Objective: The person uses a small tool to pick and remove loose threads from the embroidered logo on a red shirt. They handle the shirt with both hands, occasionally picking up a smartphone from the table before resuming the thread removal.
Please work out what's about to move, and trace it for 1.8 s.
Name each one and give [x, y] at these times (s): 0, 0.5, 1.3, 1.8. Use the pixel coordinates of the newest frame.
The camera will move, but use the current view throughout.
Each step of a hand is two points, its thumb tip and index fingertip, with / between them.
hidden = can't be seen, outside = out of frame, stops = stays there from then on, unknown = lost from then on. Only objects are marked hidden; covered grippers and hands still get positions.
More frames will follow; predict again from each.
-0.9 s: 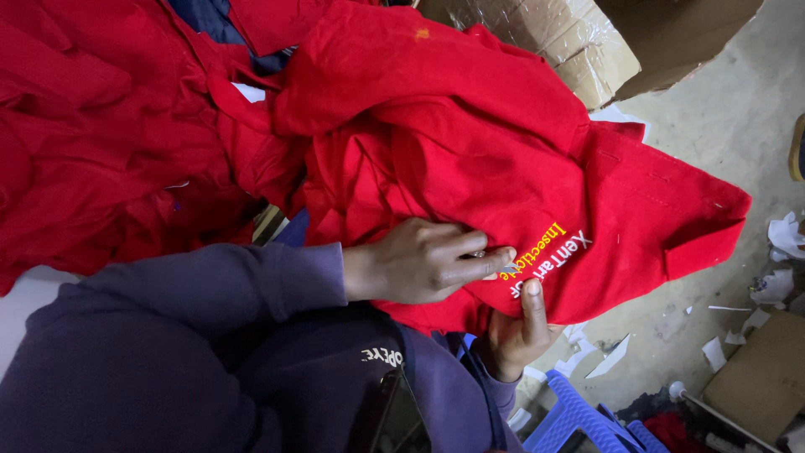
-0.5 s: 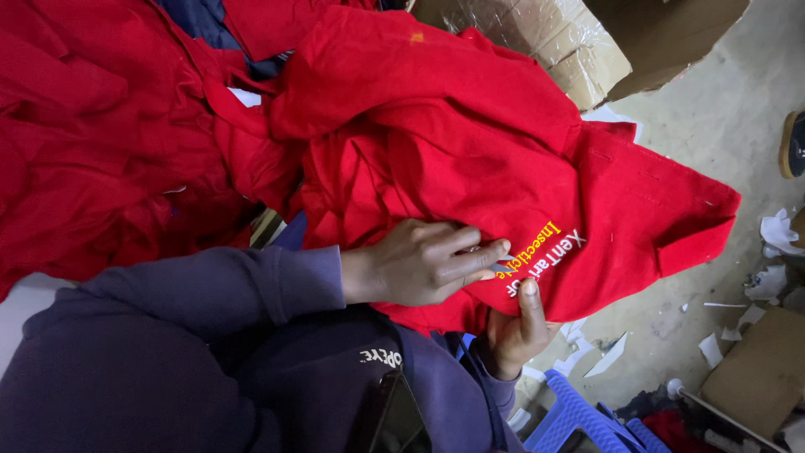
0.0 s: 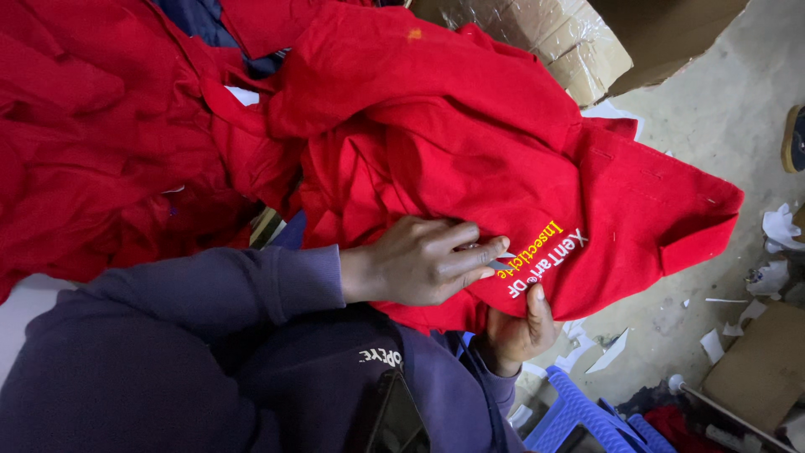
right hand: [541, 293]/[552, 267] [547, 294]/[561, 265] [542, 291]/[558, 261] [548, 295]/[568, 263]

